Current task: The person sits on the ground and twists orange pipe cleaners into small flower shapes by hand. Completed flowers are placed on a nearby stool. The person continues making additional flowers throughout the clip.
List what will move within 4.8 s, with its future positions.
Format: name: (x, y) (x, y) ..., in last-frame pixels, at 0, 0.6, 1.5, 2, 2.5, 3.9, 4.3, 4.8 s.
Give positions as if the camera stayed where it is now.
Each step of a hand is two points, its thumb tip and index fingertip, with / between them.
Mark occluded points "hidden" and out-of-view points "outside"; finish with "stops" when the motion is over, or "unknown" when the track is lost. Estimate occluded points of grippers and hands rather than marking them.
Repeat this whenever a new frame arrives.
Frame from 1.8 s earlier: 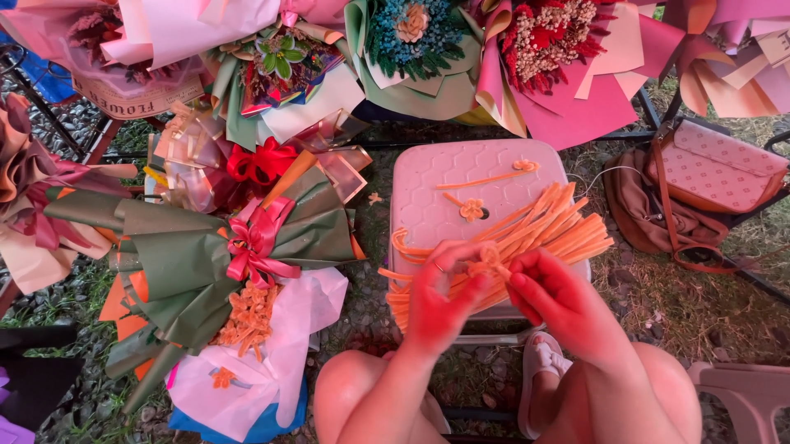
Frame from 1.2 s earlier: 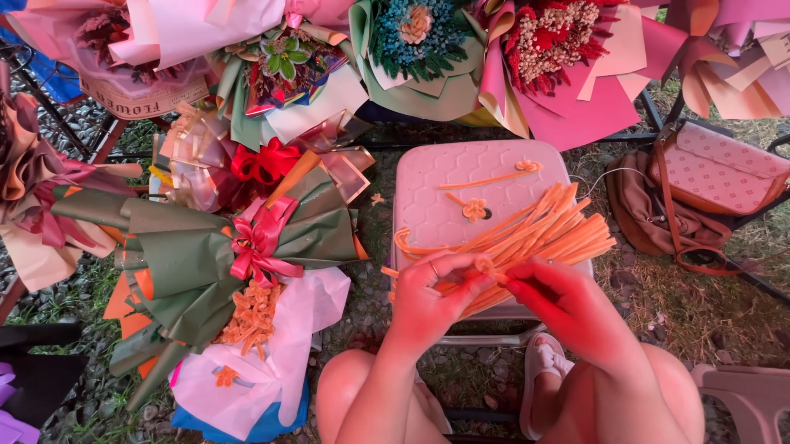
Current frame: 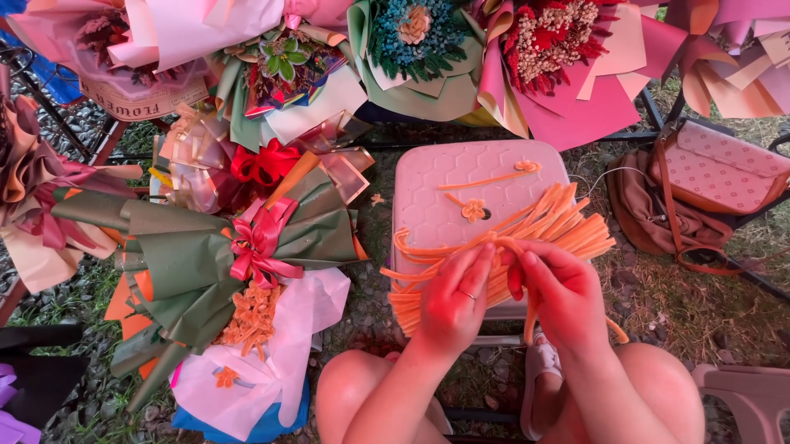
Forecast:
orange pipe cleaner flower: (500, 245) (507, 255) (493, 268) (509, 279) (517, 326) (533, 352) (534, 328) (483, 248)
left hand: (488, 264)/(495, 246) (495, 263)/(500, 260) (497, 276)/(501, 266) (510, 291)/(505, 283) (520, 329)/(527, 332) (537, 356)/(545, 351) (534, 329)/(528, 331) (482, 244)/(484, 246)
right hand: (525, 257)/(513, 245) (512, 265)/(515, 257) (518, 285)/(512, 263) (528, 272)/(533, 281) (544, 312)/(530, 323) (556, 350)/(546, 354) (538, 320)/(536, 317) (499, 276)/(494, 274)

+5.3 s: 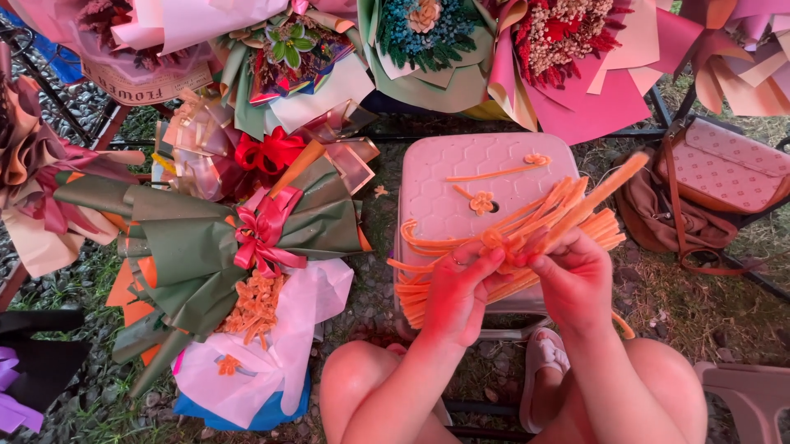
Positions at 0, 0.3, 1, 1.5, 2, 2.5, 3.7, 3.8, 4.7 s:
orange pipe cleaner flower: (506, 249) (508, 247) (507, 255) (500, 251) (513, 263) (495, 248) (507, 275) (506, 269) (526, 281)
left hand: (503, 248)/(504, 247) (503, 255)/(500, 245) (515, 269)/(504, 260) (504, 247)/(497, 237) (521, 263)/(514, 261) (509, 246)/(498, 241) (519, 274)/(510, 243) (519, 277)/(493, 230) (540, 308)/(536, 297)
right hand: (527, 260)/(539, 255) (519, 263)/(531, 259) (525, 263)/(526, 270) (528, 259)/(527, 260) (523, 263)/(518, 264) (518, 254)/(521, 255) (517, 266)/(519, 266) (516, 258)/(513, 251) (530, 275)/(541, 277)

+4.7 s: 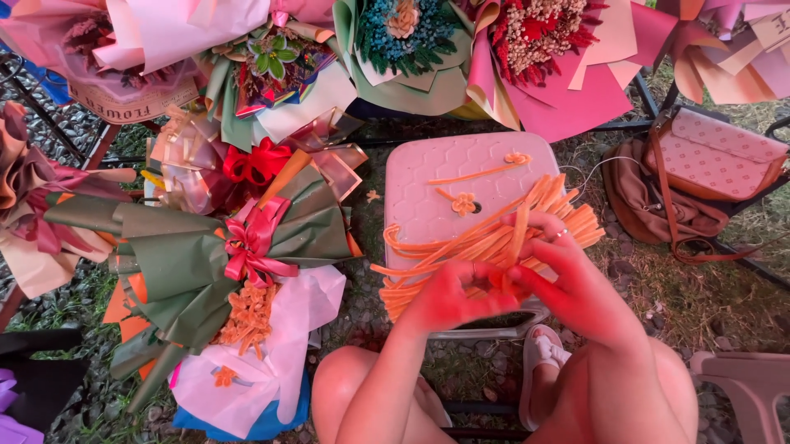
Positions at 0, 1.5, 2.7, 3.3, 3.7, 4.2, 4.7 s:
orange pipe cleaner flower: (505, 279) (503, 261) (470, 244) (495, 295) (491, 268) (498, 280) (496, 269)
left hand: (519, 305)/(516, 293) (507, 270)/(513, 286) (479, 254)/(481, 254) (504, 295)/(501, 306) (490, 269)/(483, 283) (503, 287)/(482, 307) (493, 281)/(473, 305)
right hand: (508, 273)/(519, 274) (527, 239)/(526, 240) (542, 252)/(484, 250) (508, 275)/(502, 278) (502, 262)/(511, 258) (508, 273)/(505, 277) (519, 266)/(524, 265)

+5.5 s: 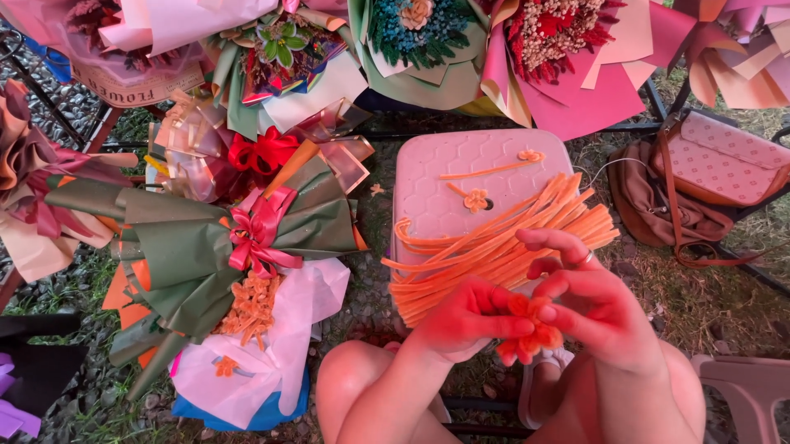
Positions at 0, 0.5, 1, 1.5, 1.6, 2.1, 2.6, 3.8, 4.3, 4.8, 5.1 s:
orange pipe cleaner flower: (528, 327) (506, 274) (509, 280) (516, 278) (514, 279) (526, 300) (512, 316) (514, 323) (514, 331) (514, 323) (512, 298)
left hand: (531, 327)/(545, 328) (517, 284)/(516, 297) (524, 286)/(521, 272) (510, 293)/(517, 272) (513, 293)/(520, 275) (521, 305)/(529, 304) (512, 327)/(517, 308) (511, 323)/(519, 325) (510, 334)/(518, 330) (514, 318)/(513, 331) (507, 294)/(514, 303)
right hand: (544, 309)/(535, 316) (533, 285)/(524, 266) (519, 278)/(521, 268) (537, 287)/(536, 285) (537, 289)/(534, 287) (540, 288)/(542, 291) (551, 320)/(539, 310) (533, 314)/(524, 296) (537, 323)/(523, 312) (528, 312)/(528, 313) (524, 282)/(512, 282)

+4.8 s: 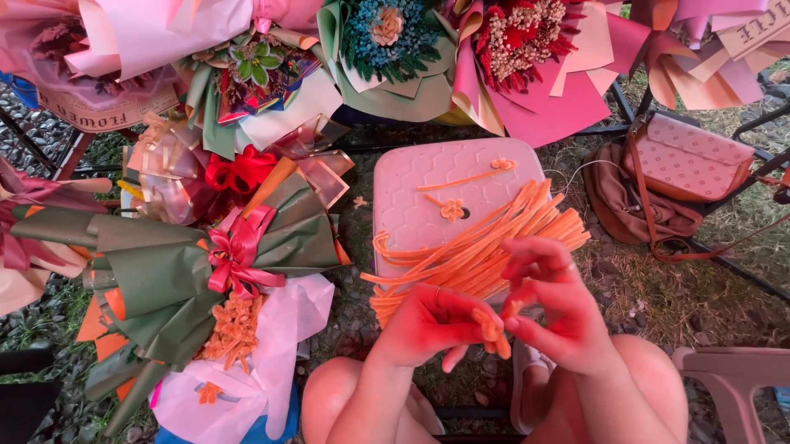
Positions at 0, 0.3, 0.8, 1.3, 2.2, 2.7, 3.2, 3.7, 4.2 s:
orange pipe cleaner flower: (494, 331) (490, 305) (483, 303) (476, 299) (472, 295) (473, 288) (474, 270) (479, 263) (472, 262)
left hand: (492, 326)/(493, 338) (485, 301)/(492, 310) (480, 302)/(487, 293) (476, 306)/(479, 301) (463, 296)/(472, 294) (466, 287)/(479, 276) (475, 283)/(470, 264) (486, 268)/(480, 256) (479, 268)/(475, 263)
right hand: (506, 318)/(507, 319) (501, 289)/(491, 289) (498, 303)/(506, 293) (490, 295)/(495, 282) (492, 298)/(488, 299) (492, 300)/(488, 295) (498, 263)/(484, 254) (488, 271)/(492, 268) (483, 265)/(486, 265)

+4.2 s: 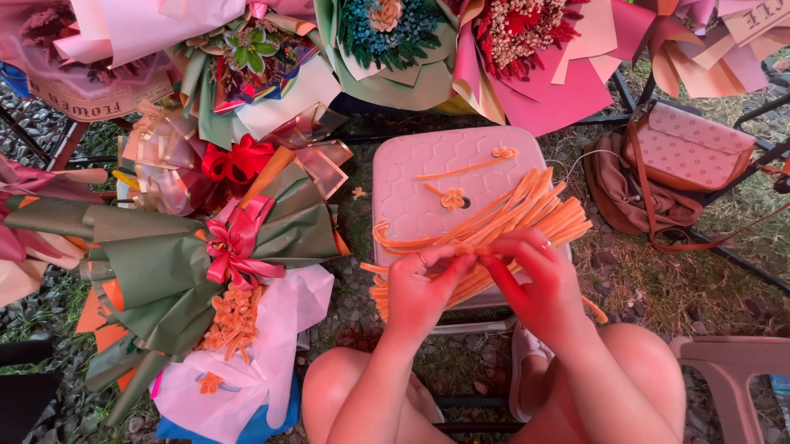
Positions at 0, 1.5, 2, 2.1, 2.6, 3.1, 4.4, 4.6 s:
orange pipe cleaner flower: (472, 253) (405, 178) (434, 188) stops
long orange pipe cleaner: hidden hidden hidden hidden (518, 228) (511, 262) (522, 267) (525, 268)
left hand: (479, 259)/(474, 254) (407, 184)/(412, 176) (497, 229)/(485, 209) (492, 239)/(475, 241) (492, 240)/(499, 229) (506, 265)/(507, 262) (517, 272)/(524, 258) (518, 276)/(524, 259)
right hand: (483, 256)/(486, 256) (702, 289)/(691, 257) (694, 276)/(683, 242) (682, 276)/(672, 238) (573, 235)/(559, 209) (529, 258)/(518, 272) (527, 275)/(519, 272) (533, 275)/(527, 278)

